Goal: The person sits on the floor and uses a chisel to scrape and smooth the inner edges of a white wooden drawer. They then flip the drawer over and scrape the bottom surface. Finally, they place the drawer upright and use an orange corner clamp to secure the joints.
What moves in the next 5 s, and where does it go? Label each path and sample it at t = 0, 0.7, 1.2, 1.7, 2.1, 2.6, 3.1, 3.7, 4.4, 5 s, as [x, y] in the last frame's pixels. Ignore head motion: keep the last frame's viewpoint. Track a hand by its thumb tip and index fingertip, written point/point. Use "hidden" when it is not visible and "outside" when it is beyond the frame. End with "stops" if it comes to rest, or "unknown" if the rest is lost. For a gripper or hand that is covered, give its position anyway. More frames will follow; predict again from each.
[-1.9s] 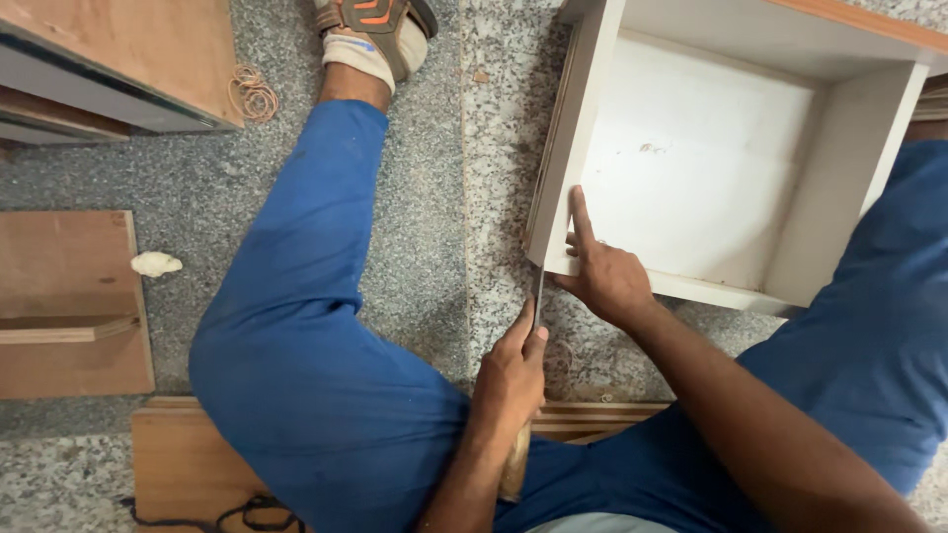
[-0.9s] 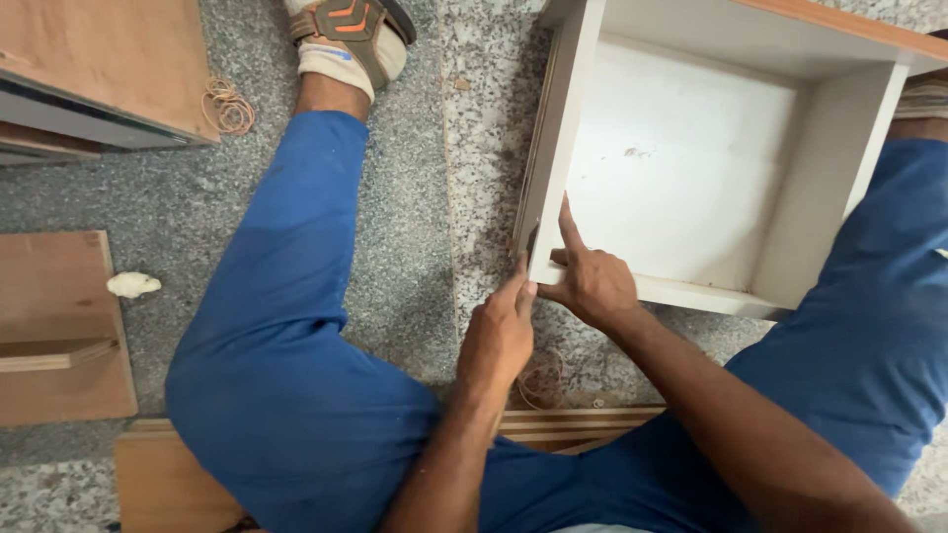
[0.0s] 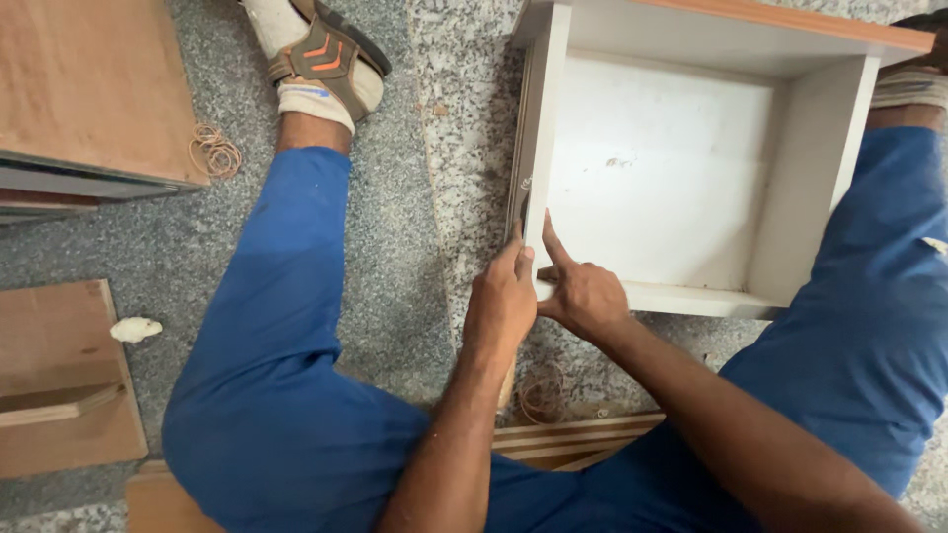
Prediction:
wooden-handled chisel with blue collar: [517, 296] [522, 326] [536, 313] [531, 284] [517, 291] [517, 325] [514, 328] [543, 280] [545, 269] [542, 242]
white drawer with orange-edged front: [684, 166] [698, 164] [698, 164] [698, 164] [698, 164] [705, 160] [701, 142] [714, 138] stops
left hand: [529, 250]/[520, 220] [524, 310]/[517, 263] [548, 322]/[530, 273] [542, 295]/[527, 249] [534, 305]/[511, 255] [531, 363]/[496, 292] [544, 370]/[502, 328] [558, 312]/[529, 258] [561, 295]/[531, 247] [554, 277]/[528, 234]
right hand: [516, 304]/[552, 204] [537, 252]/[560, 250] [541, 223]/[552, 251] [537, 204]/[544, 226] [543, 220]/[553, 238] [545, 271]/[563, 242] [548, 278]/[566, 242] [544, 205]/[560, 214] [540, 190]/[551, 195] [540, 170]/[550, 185]

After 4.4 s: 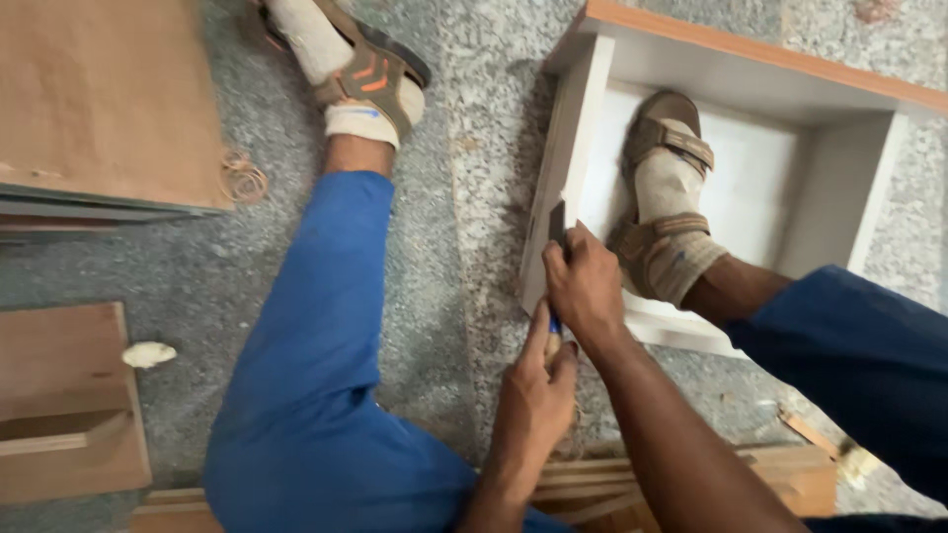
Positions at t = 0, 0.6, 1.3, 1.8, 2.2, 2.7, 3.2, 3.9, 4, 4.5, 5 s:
wooden-handled chisel with blue collar: [554, 318] [552, 292] [554, 252] [545, 265] [555, 247] [571, 229] [561, 236] [596, 213] [596, 211] [594, 193] [601, 164]
white drawer with orange-edged front: [723, 204] [723, 204] [723, 204] [730, 186] [729, 184] [738, 179] [734, 182] [741, 189] stops
left hand: [570, 347]/[541, 296] [564, 328]/[537, 282] [568, 276]/[547, 224] [559, 296]/[537, 241] [567, 283]/[543, 229] [586, 261]/[558, 210] [577, 265]/[542, 220] [611, 244]/[582, 191] [618, 232]/[581, 171] [607, 218]/[580, 161] [611, 192]/[588, 141]
right hand: [552, 240]/[561, 244] [552, 220]/[560, 234] [557, 173]/[568, 188] [661, 40]/outside [651, 36]/[678, 15] outside [660, 7]/outside [599, 147]/[612, 157] [600, 140]/[609, 159] [603, 123]/[608, 149] [608, 96]/[613, 124]

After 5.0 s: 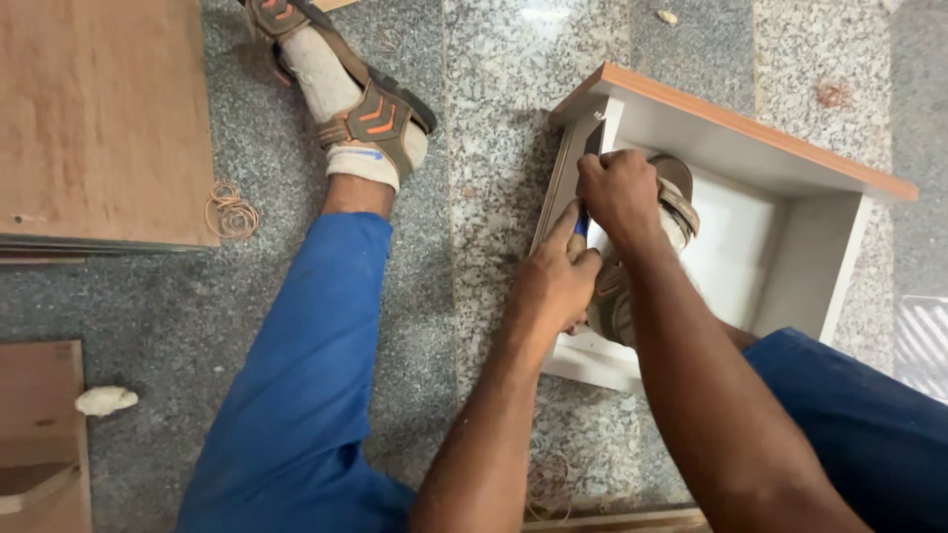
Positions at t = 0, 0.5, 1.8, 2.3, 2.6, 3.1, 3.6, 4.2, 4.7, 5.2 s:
wooden-handled chisel with blue collar: [581, 227] [581, 207] [482, 369] [532, 354] [519, 393] [538, 331] [550, 251] [433, 360] [504, 382] [557, 365]
white drawer with orange-edged front: [708, 255] [708, 255] [708, 255] [708, 255] [708, 255] [708, 255] [708, 255] [708, 255] [665, 300] [624, 223]
left hand: [590, 260]/[570, 206] [588, 248]/[571, 192] [502, 405]/[465, 355] [541, 389]/[520, 338] [530, 422]/[510, 367] [548, 359]/[533, 315] [568, 277]/[545, 241] [450, 393]/[424, 342] [526, 429]/[497, 391] [587, 398]/[565, 364]
right hand: [589, 163]/[593, 187] [590, 148]/[596, 172] [575, 274]/[562, 249] [552, 274]/[566, 292] [545, 308]/[558, 326] [561, 252]/[571, 273] [579, 178]/[592, 201] [547, 362]/[522, 339] [504, 432]/[492, 408] [710, 341]/[725, 325]

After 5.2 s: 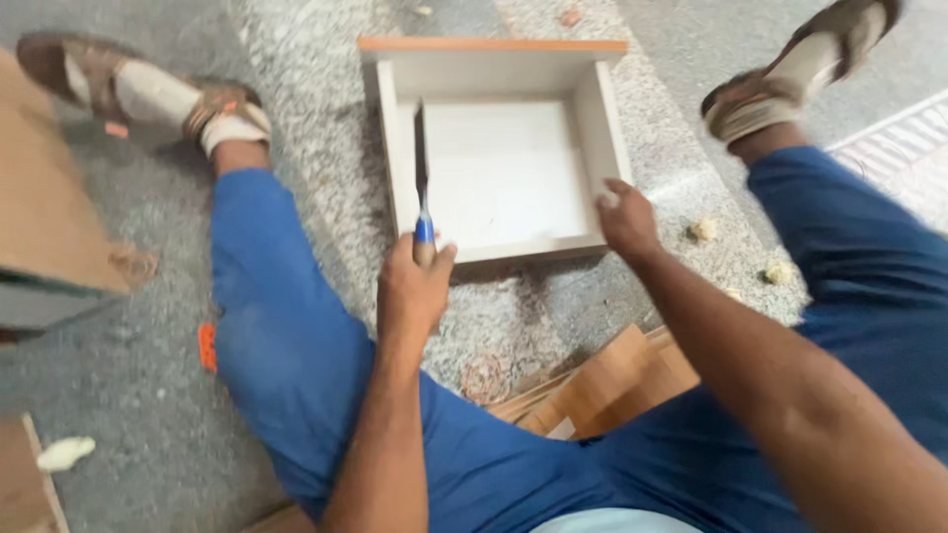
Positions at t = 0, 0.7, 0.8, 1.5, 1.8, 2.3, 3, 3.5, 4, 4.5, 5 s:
wooden-handled chisel with blue collar: [424, 231] [504, 255] [519, 252] [559, 249] [616, 283] [618, 370] [610, 370] [615, 376] [614, 357] [629, 351] [631, 328]
white drawer with orange-edged front: [501, 160] [481, 178] [465, 177] [454, 158] [478, 159] stops
left hand: [455, 242]/[435, 232] [522, 263]/[505, 268] [531, 255]/[522, 262] [573, 240]/[561, 246] [634, 287]/[609, 291] [623, 316]/[605, 325] [605, 318]/[593, 330] [614, 320]/[600, 331] [611, 306]/[598, 316] [624, 295]/[607, 305] [622, 281]/[607, 291]
right hand: [599, 199]/[608, 183] [612, 223]/[601, 216] [593, 230]/[581, 224] [586, 249]/[574, 234] [624, 329]/[630, 281] [614, 391]/[609, 374] [617, 386]/[608, 360] [614, 404]/[604, 377] [617, 369]/[612, 345] [635, 362]/[626, 337] [640, 337]/[633, 308]

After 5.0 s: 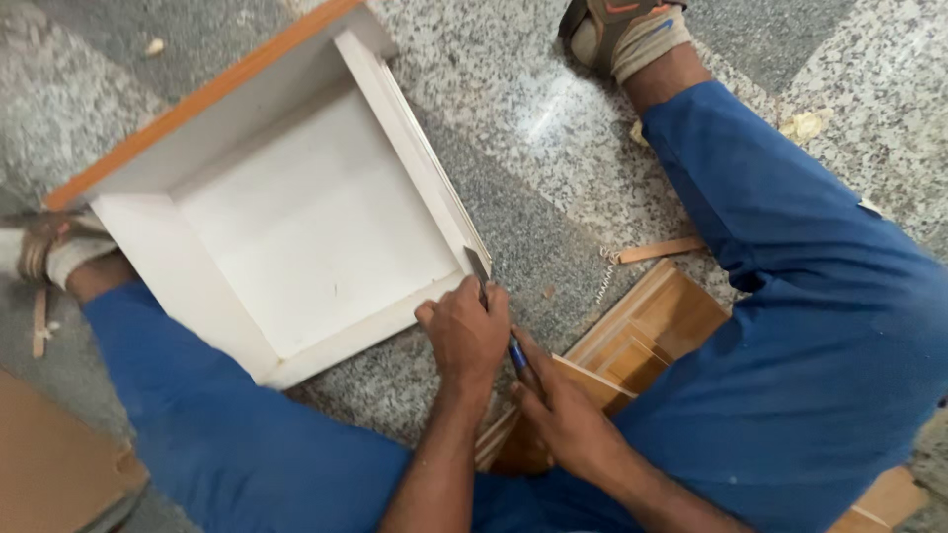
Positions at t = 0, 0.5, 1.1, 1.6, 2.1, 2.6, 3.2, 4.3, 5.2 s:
wooden-handled chisel with blue collar: [517, 355] [525, 351] [508, 299] [536, 344] [520, 324] [511, 296] [480, 241] [456, 202] [460, 211]
left hand: [496, 286]/[488, 303] [458, 254]/[431, 234] [466, 262]/[447, 231] [456, 244]/[450, 228] [453, 251]/[442, 230] [459, 250]/[451, 226] [465, 250]/[455, 228] [463, 245]/[454, 221] [465, 249]/[456, 220]
right hand: [512, 388]/[514, 325] [523, 371]/[523, 317] [496, 308]/[492, 262] [533, 362]/[526, 315] [517, 332]/[511, 290] [508, 309]/[505, 267] [478, 252]/[477, 210] [448, 206]/[449, 166] [449, 207]/[448, 165]

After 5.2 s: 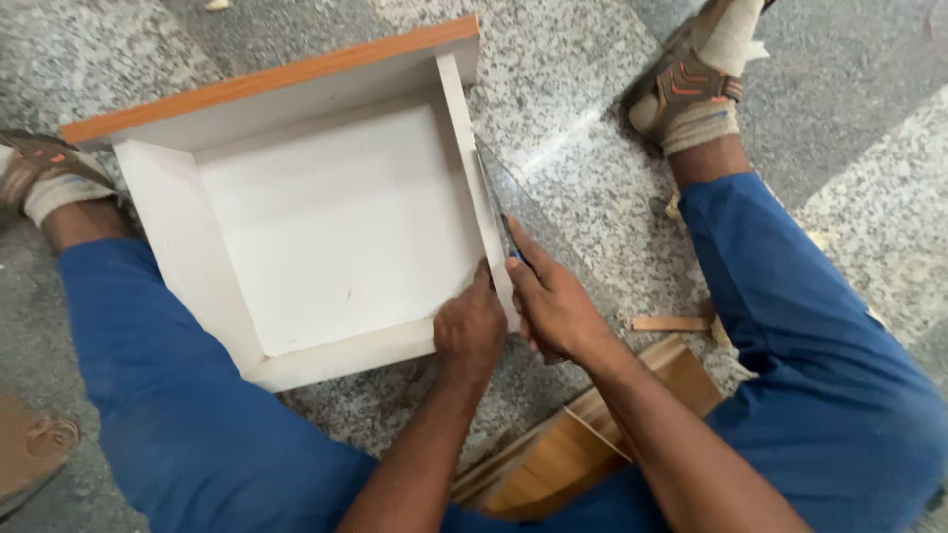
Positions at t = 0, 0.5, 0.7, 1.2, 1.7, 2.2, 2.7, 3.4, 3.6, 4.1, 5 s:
wooden-handled chisel with blue collar: [514, 255] [507, 202] [506, 195] [489, 161] [499, 158] [637, 285] [621, 329] [477, 391] [486, 312] [533, 153] [509, 194]
white drawer with orange-edged front: [318, 210] [320, 207] [320, 210] [315, 212] [319, 211] [301, 210] [326, 220] [339, 245] [339, 245] [320, 212] [311, 204]
left hand: [490, 286]/[485, 254] [492, 286]/[487, 259] [495, 289]/[486, 261] [495, 285]/[484, 258] [493, 291]/[484, 262] [484, 294]/[499, 277] [496, 337]/[515, 323] [493, 424]/[510, 350] [482, 275]/[503, 292] [483, 277]/[471, 266] [479, 270]/[476, 280]
right hand: [508, 250]/[508, 205] [501, 214]/[505, 174] [499, 207]/[501, 166] [482, 160]/[489, 120] [489, 165]/[490, 124] [624, 294]/[629, 286] [612, 345]/[612, 330] [541, 435]/[526, 336] [503, 313]/[488, 235] [520, 137]/[515, 167] [508, 189]/[484, 176]

